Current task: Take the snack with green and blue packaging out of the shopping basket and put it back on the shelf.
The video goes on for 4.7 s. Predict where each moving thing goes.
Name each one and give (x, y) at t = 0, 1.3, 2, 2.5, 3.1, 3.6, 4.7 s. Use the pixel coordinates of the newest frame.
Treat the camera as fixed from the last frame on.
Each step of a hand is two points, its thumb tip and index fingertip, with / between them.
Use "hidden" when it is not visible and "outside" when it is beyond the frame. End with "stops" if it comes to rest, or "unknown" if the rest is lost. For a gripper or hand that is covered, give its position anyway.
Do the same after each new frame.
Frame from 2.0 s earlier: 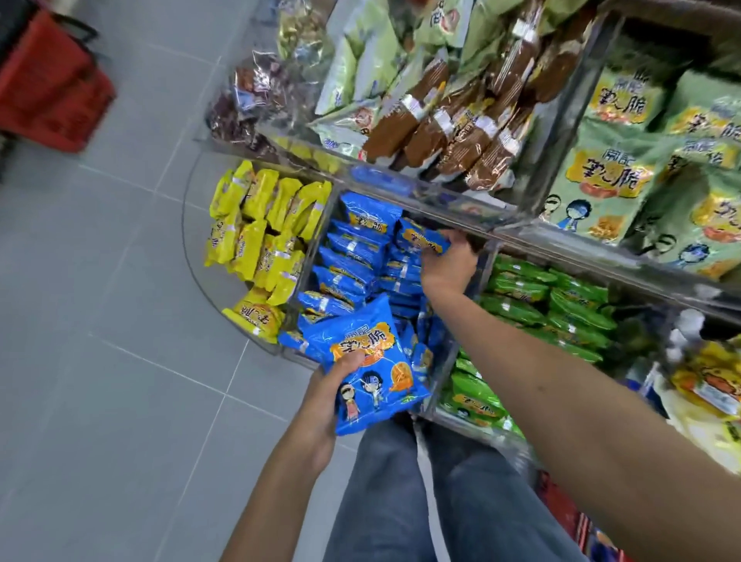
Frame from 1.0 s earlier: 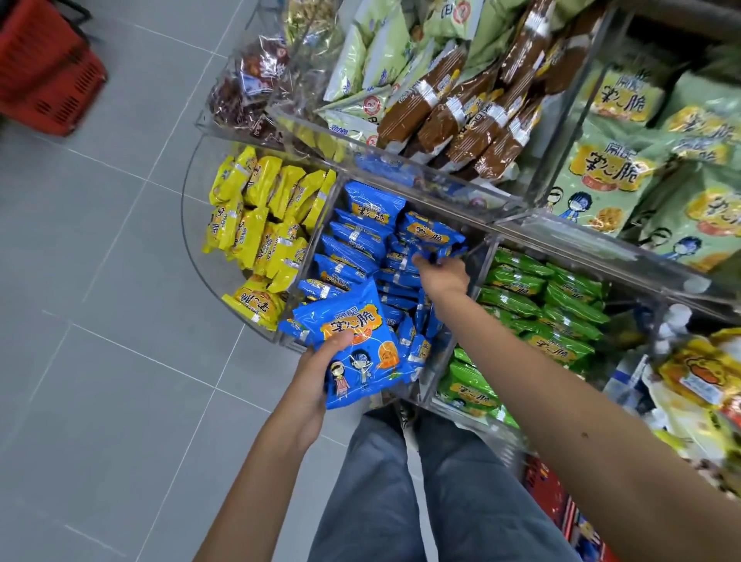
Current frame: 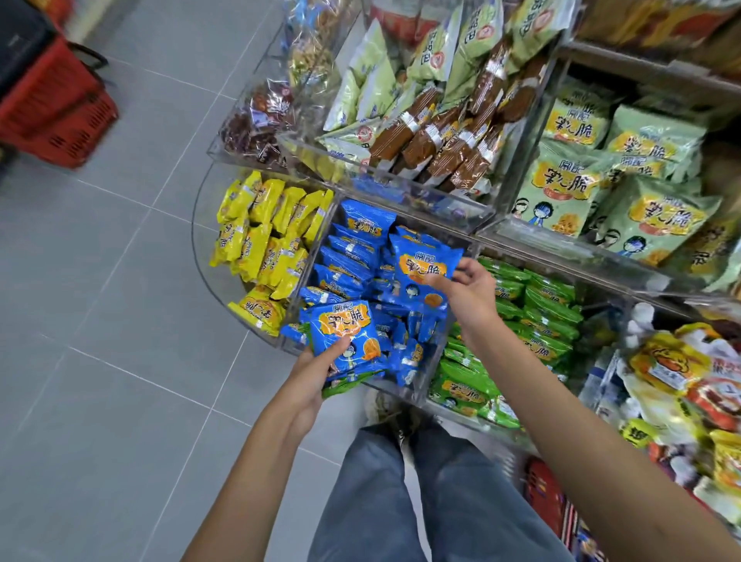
blue snack packet: (421, 273) (415, 253) stops
blue snack packet: (346, 334) (358, 313) (410, 274) (402, 267) stops
green snack packet: (351, 380) (356, 360) (333, 335) (331, 346) (390, 340) (528, 371) (531, 363)
left hand: (350, 338)/(351, 329) (344, 314)/(360, 309) (327, 320)/(329, 313) (327, 331)/(328, 327) (390, 327)/(392, 322) (480, 364)/(462, 329) (461, 373)/(441, 340)
right hand: (425, 277)/(443, 269) (375, 290)/(373, 303) (407, 289)/(428, 271) (398, 276)/(423, 275) (429, 295)/(424, 302) (535, 385)/(546, 367) (552, 371)/(570, 362)

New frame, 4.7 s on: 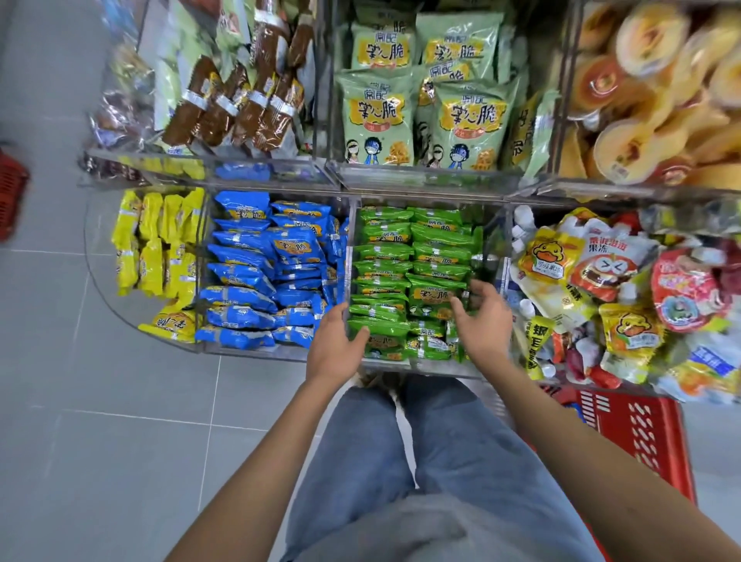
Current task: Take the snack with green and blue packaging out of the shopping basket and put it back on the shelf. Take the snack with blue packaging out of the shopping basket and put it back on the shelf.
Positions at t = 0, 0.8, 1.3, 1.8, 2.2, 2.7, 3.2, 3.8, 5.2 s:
blue snack packet: hidden hidden hidden (618, 513) (573, 494) (588, 512) (590, 471) (561, 441) hidden
blue snack packet: hidden hidden hidden hidden hidden (605, 499) (605, 499) (556, 488) (591, 449)
left hand: (365, 324)/(344, 299) (422, 431)/(422, 416) (665, 552)/(658, 534) (604, 473)/(600, 467) (562, 467)/(549, 458) (573, 458)/(567, 464) (599, 460)/(591, 465) (571, 441)/(565, 437) (593, 457)/(584, 445)
right hand: (450, 297)/(470, 282) (519, 533)/(522, 517) outside (607, 513)/(605, 515) (558, 481)/(575, 505) (580, 503)/(583, 505) (583, 479)/(598, 472) (552, 471)/(549, 495) (615, 482)/(606, 488)

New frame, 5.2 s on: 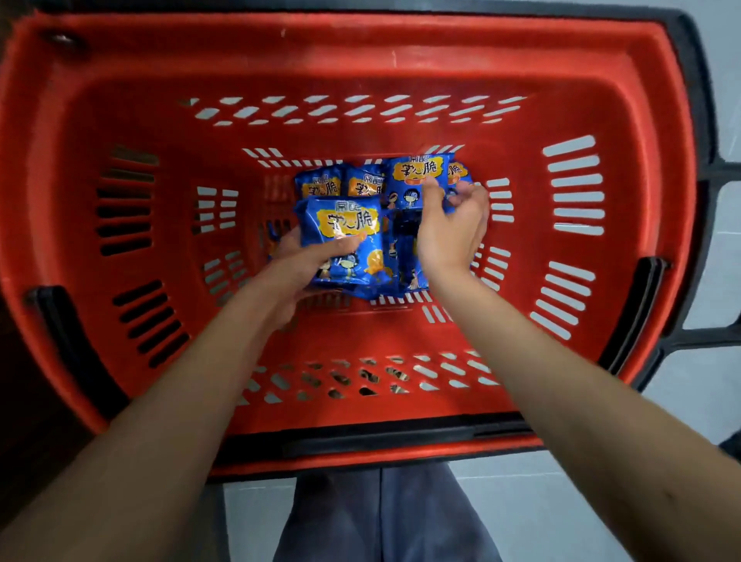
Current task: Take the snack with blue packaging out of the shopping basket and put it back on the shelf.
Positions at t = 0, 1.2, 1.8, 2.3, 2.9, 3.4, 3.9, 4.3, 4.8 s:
blue snack packet: (347, 241) (339, 257) hidden hidden hidden hidden hidden hidden hidden
blue snack packet: (417, 183) (395, 268) (364, 262) (354, 278) (328, 373) hidden hidden hidden hidden
blue snack packet: (459, 176) (459, 176) (443, 190) (439, 187) (612, 329) hidden hidden hidden hidden
left hand: (367, 244)/(352, 228) (355, 245)/(366, 253) (376, 238)/(344, 237) (358, 260)/(337, 257) (304, 377)/(313, 347) unknown
right hand: (430, 175)/(446, 185) (407, 265)/(407, 249) (450, 187)/(460, 190) (422, 191)/(459, 197) (557, 337)/(595, 319) unknown

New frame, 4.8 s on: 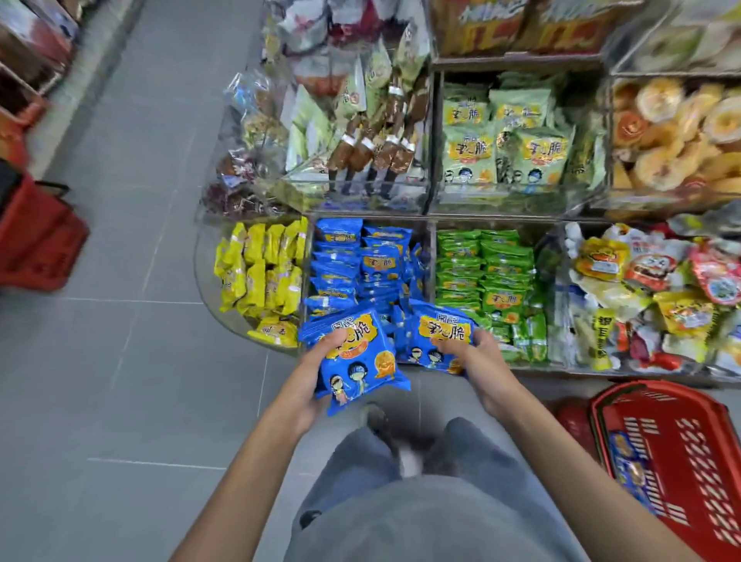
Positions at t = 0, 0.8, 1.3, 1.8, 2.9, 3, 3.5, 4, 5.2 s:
blue snack packet: hidden hidden hidden (309, 290) hidden hidden hidden (315, 317) (344, 320)
blue snack packet: hidden hidden hidden hidden (314, 308) (315, 307) (343, 310) (391, 292) (375, 276)
blue snack packet: (355, 353) (339, 297) (322, 289) (349, 297) (376, 287) (374, 282) (366, 267) stops
blue snack packet: (439, 338) (380, 272) (375, 271) (367, 257) stops
left hand: (349, 335)/(359, 341) (333, 293)/(341, 299) (320, 282)/(328, 288) (334, 283)/(342, 286) (326, 301)/(323, 300) (327, 299)/(323, 298) (336, 304)/(340, 302) (313, 310)/(312, 306) (347, 315)/(345, 305)
right hand: (433, 343)/(444, 337) (384, 283)/(398, 275) (388, 280)/(407, 275) (351, 300)/(354, 292) (379, 293)/(398, 284) (377, 293)/(398, 280) (349, 313)/(357, 303) (393, 312)/(402, 294) (351, 326)/(362, 317)

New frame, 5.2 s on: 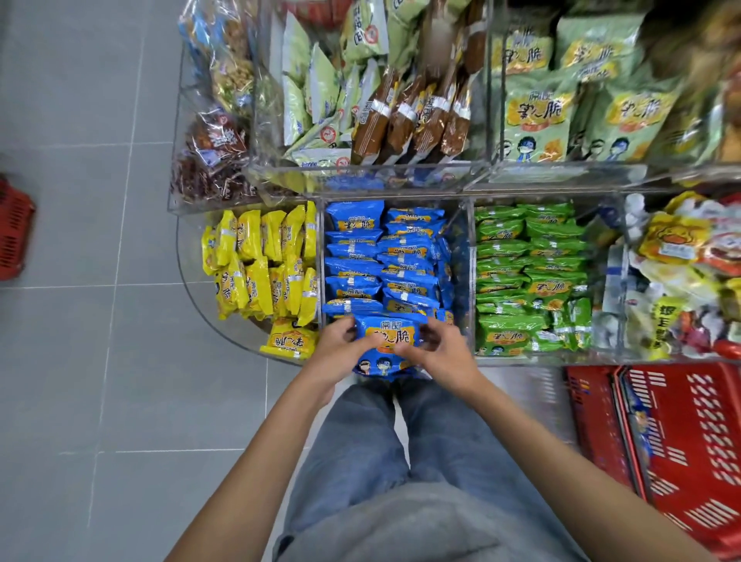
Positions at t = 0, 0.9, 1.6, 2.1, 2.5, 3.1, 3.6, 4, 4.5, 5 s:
blue snack packet: (386, 344) (410, 324) (412, 310) (413, 314) (407, 316) (407, 316) (407, 316) (407, 316) hidden hidden
left hand: (385, 334)/(382, 322) (394, 333)/(402, 279) (390, 322)/(399, 294) (381, 320)/(408, 280) (397, 322)/(399, 281) (344, 375)/(345, 360) (417, 447)/(417, 431) (618, 511)/(606, 486) (717, 446)/(704, 436) (728, 393)/(728, 384)
right hand: (390, 345)/(400, 332) (411, 335)/(427, 318) (418, 327)/(425, 307) (413, 331)/(428, 309) (423, 329)/(443, 312) (448, 365)/(453, 352) outside/(498, 560) outside outside outside/(735, 464)

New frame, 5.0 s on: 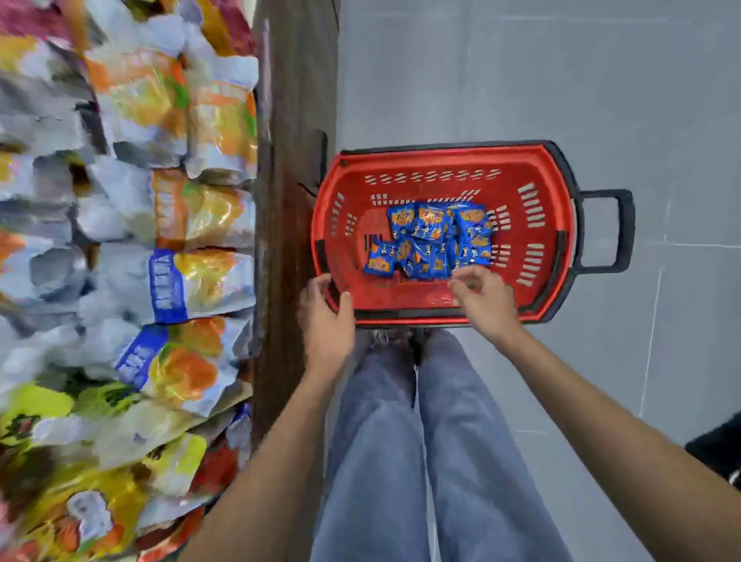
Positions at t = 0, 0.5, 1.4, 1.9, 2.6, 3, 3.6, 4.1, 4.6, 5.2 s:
blue snack packet: (381, 257) (381, 257) (376, 248) (397, 257) (396, 254) (389, 261) (395, 250) hidden hidden hidden
blue snack packet: (431, 221) (431, 221) (431, 221) (431, 221) (430, 220) (430, 221) (424, 242) (419, 243) (411, 253) (397, 237)
blue snack packet: (471, 221) (471, 221) (471, 221) (471, 221) (471, 221) (471, 221) (471, 221) (471, 221) (470, 219) (429, 233)
left hand: (344, 293)/(335, 279) (351, 282)/(324, 260) (350, 280)/(325, 259) (374, 271)/(372, 242) (400, 257)/(394, 249) (395, 260)/(389, 256) (397, 242)/(407, 242) (430, 233)/(420, 233) (421, 245)/(409, 244) (412, 204)/(406, 223)
right hand: (449, 282)/(447, 277) (385, 263)/(394, 267) (367, 254)/(386, 259) (399, 266)/(402, 257) (417, 221)/(451, 214) (421, 228)/(443, 224) (425, 244)/(428, 233) (461, 219)/(482, 212) (451, 229)/(484, 212) (425, 230)/(439, 212)

